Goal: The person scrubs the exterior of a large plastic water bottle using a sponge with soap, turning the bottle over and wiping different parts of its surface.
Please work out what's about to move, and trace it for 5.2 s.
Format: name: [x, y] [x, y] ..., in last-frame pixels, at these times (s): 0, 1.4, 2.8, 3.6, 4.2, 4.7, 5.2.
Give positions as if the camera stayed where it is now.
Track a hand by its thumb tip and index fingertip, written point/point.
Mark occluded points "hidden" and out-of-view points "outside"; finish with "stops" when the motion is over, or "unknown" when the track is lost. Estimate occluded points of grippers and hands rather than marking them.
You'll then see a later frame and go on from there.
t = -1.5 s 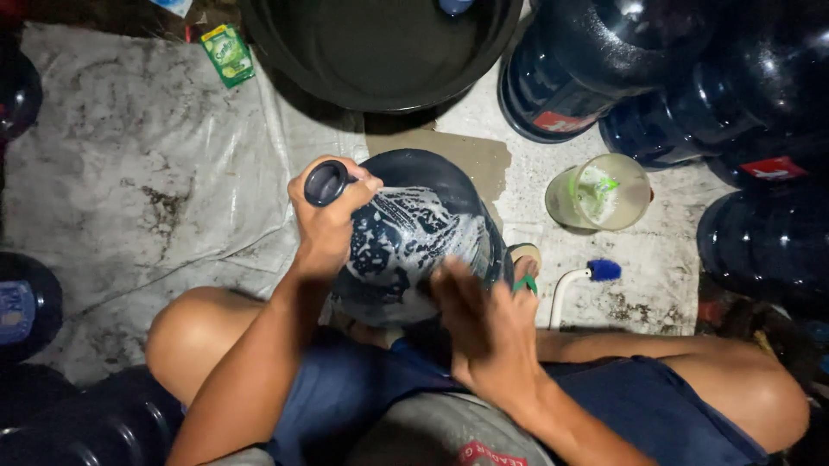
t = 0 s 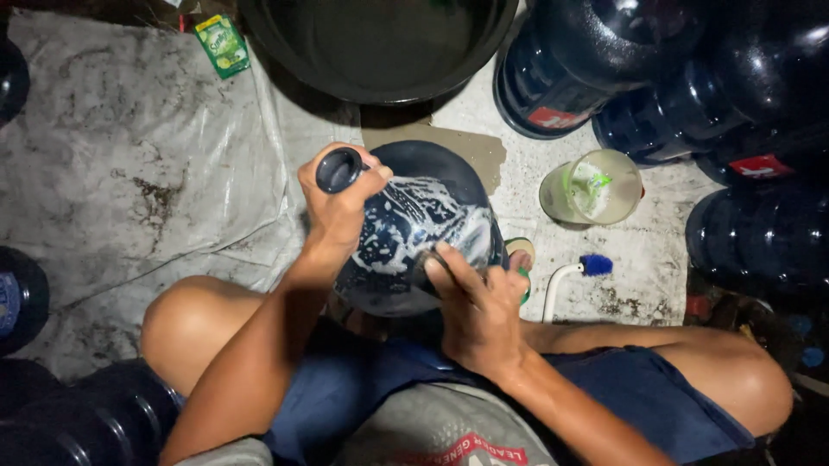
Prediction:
dark scrubbing sponge: [431, 271] [483, 235] [442, 283] [458, 230] [457, 229] [456, 247] [458, 281]
left hand: [388, 171]/[372, 166] [387, 180]/[366, 170] [381, 189]/[367, 170] [404, 190]/[386, 182] [392, 186]/[377, 183] [372, 168]/[354, 164] [367, 166]/[353, 162]
right hand: [452, 286]/[434, 259] [479, 269]/[487, 230] [453, 308]/[436, 277] [467, 271]/[448, 223] [459, 277]/[454, 223] [473, 264]/[479, 226] [457, 296]/[462, 271]

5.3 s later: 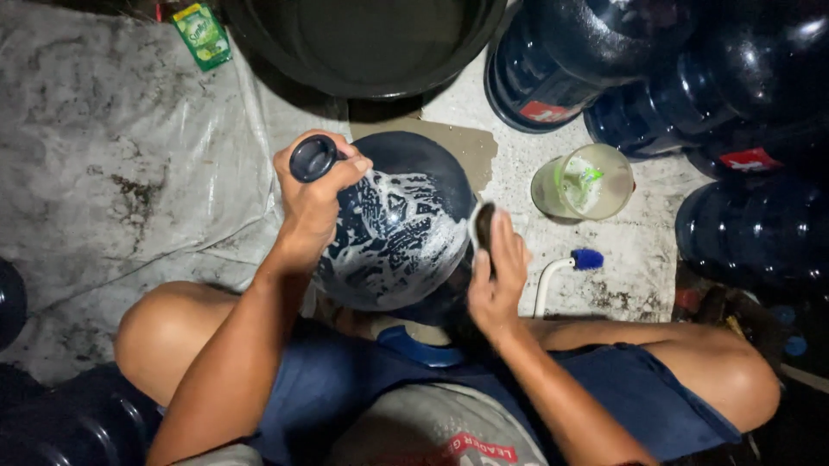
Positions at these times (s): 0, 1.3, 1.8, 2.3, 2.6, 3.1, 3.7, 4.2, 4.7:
large blue plastic water bottle: [392, 228] [389, 229] [385, 244] [385, 238] [387, 228] [391, 226] [389, 232] [392, 236] [389, 228]
dark scrubbing sponge: [482, 227] [431, 218] [432, 258] [455, 226] [473, 231] [443, 239] [473, 231] [442, 238] [454, 259]
left hand: [366, 161]/[350, 155] [374, 170]/[355, 157] [380, 195]/[371, 179] [371, 188]/[358, 169] [365, 175]/[345, 156] [367, 174]/[349, 153] [369, 182]/[354, 159] [378, 192]/[364, 168] [366, 165]/[346, 154]
right hand: [475, 256]/[489, 223] [452, 251]/[433, 216] [463, 298]/[434, 257] [466, 263]/[458, 229] [471, 262]/[477, 234] [457, 261]/[468, 230] [470, 263]/[473, 234] [457, 274]/[455, 241] [457, 294]/[446, 267]

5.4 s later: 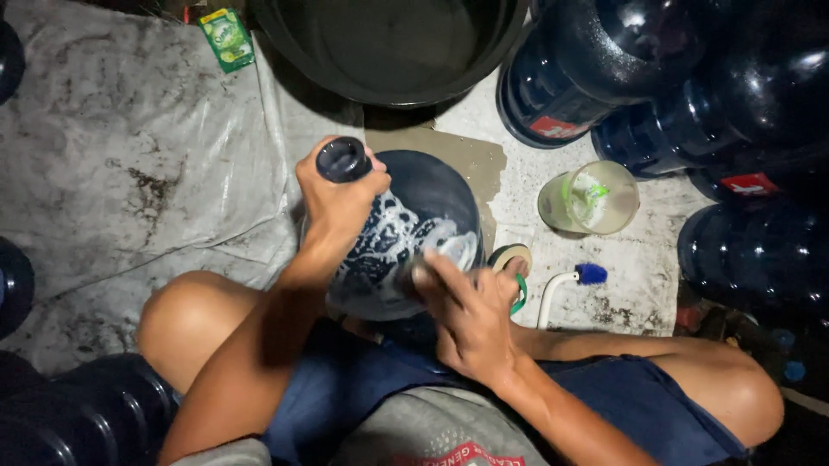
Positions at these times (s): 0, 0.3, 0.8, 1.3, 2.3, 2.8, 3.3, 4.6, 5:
large blue plastic water bottle: [395, 237] [399, 247] [406, 230] [403, 227] [397, 224] stops
dark scrubbing sponge: [421, 272] [434, 203] [413, 186] [423, 184] [476, 208] [424, 265] [460, 242] [432, 245] [430, 258]
left hand: [386, 176]/[374, 161] [403, 194]/[397, 174] [415, 173]/[393, 157] [413, 174]/[392, 141] [380, 162]/[363, 147] [366, 156]/[346, 140] [366, 153]/[349, 135] [379, 172]/[367, 149] [378, 172]/[365, 150]
right hand: [441, 297]/[423, 266] [449, 238]/[439, 196] [409, 217]/[424, 171] [428, 222]/[425, 168] [469, 249]/[478, 209] [441, 283]/[442, 250] [454, 269]/[462, 237] [443, 275]/[429, 245] [445, 283]/[454, 250]

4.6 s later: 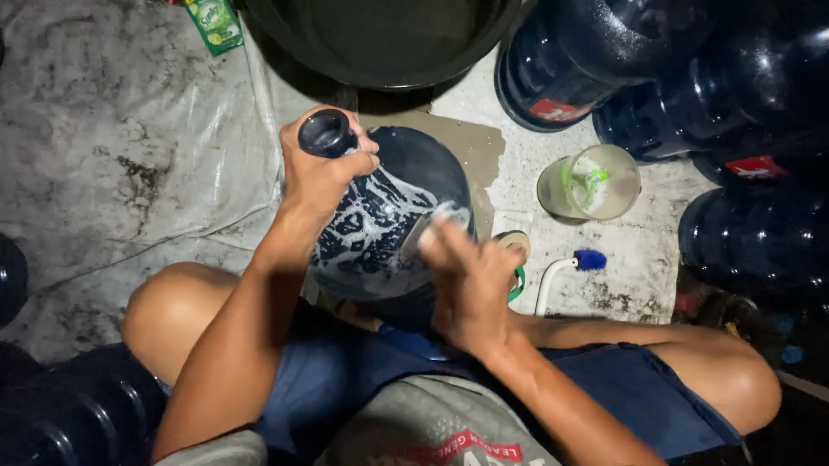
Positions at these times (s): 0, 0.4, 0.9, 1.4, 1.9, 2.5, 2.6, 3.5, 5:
large blue plastic water bottle: [391, 219] [390, 218] [389, 221] [395, 223] [389, 217] [398, 209] [397, 207] [385, 217] [397, 241]
dark scrubbing sponge: [429, 238] [428, 250] [442, 273] [481, 213] [466, 238] [444, 261] [464, 229] [471, 213] [440, 214]
left hand: [374, 162]/[360, 139] [373, 162]/[359, 139] [372, 159]/[355, 136] [381, 165]/[365, 141] [361, 151]/[346, 132] [351, 140]/[335, 127] [354, 139]/[336, 128] [358, 157]/[339, 137] [389, 214]/[392, 177]
right hand: [441, 268]/[426, 238] [444, 276]/[453, 242] [433, 285]/[451, 256] [474, 248]/[488, 212] [454, 268]/[479, 234] [430, 276]/[472, 239] [444, 256]/[479, 221] [462, 230]/[480, 202] [457, 253]/[432, 211]

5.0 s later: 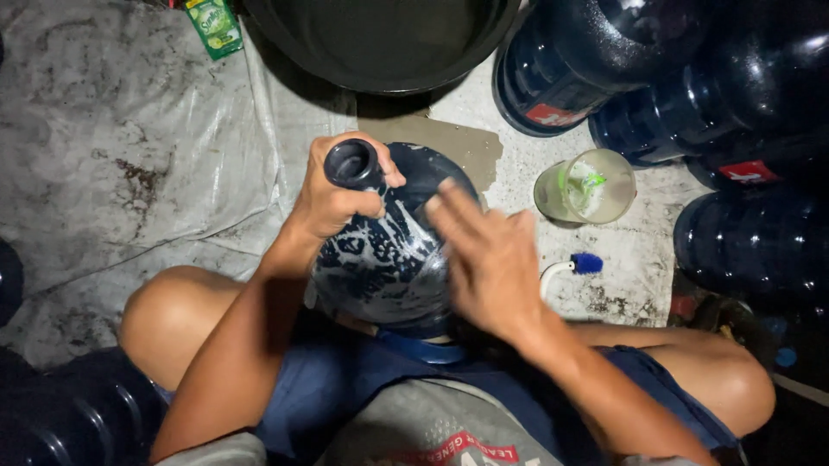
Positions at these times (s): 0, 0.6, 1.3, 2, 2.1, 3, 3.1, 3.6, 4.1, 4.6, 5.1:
large blue plastic water bottle: [395, 236] [397, 239] [392, 228] [387, 221] stops
dark scrubbing sponge: [438, 210] [423, 211] [454, 213] [415, 242] [445, 193] [403, 203] [384, 241] [454, 211] [461, 211] [423, 258] [464, 233]
left hand: [388, 209]/[391, 173] [379, 218]/[392, 178] [379, 186]/[359, 156] [350, 141]/[337, 133] [350, 141]/[339, 134] [358, 151]/[348, 140] [358, 151]/[346, 140] [350, 145]/[335, 135] [349, 141]/[337, 132] [367, 160]/[347, 133] [371, 162]/[355, 135]
right hand: [455, 248]/[431, 207] [437, 255]/[405, 216] [455, 245]/[450, 197] [425, 272]/[416, 239] [445, 235]/[436, 198] [425, 241]/[392, 207] [413, 262]/[375, 235] [447, 246]/[442, 217] [450, 236]/[466, 198] [423, 284]/[425, 252] [452, 265]/[456, 234]

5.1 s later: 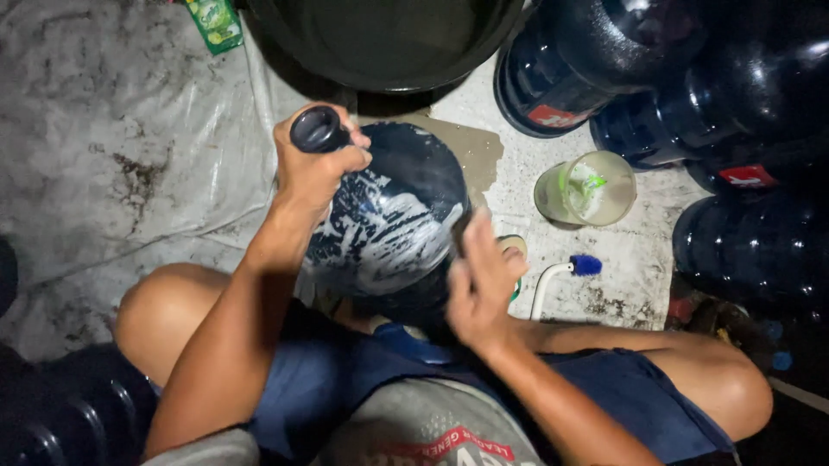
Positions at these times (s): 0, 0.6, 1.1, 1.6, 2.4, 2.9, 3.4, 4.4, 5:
large blue plastic water bottle: [386, 217] [387, 215] [388, 234] [400, 216] [392, 212] [389, 213] [394, 217] stops
dark scrubbing sponge: [464, 230] [413, 240] [452, 214] [393, 221] [428, 277] [475, 208] [420, 189] [474, 210] [436, 223]
left hand: [370, 158]/[354, 130] [375, 163]/[365, 137] [398, 170]/[384, 160] [397, 144]/[380, 149] [370, 142]/[349, 125] [370, 145]/[354, 126] [388, 158]/[377, 145] [365, 156]/[353, 135] [373, 161]/[361, 143]
right hand: [452, 263]/[456, 232] [430, 267]/[408, 237] [449, 259]/[428, 222] [391, 250]/[400, 200] [442, 276]/[449, 247] [466, 239]/[479, 202] [414, 224]/[418, 175] [470, 238]/[475, 200] [445, 247]/[437, 212]

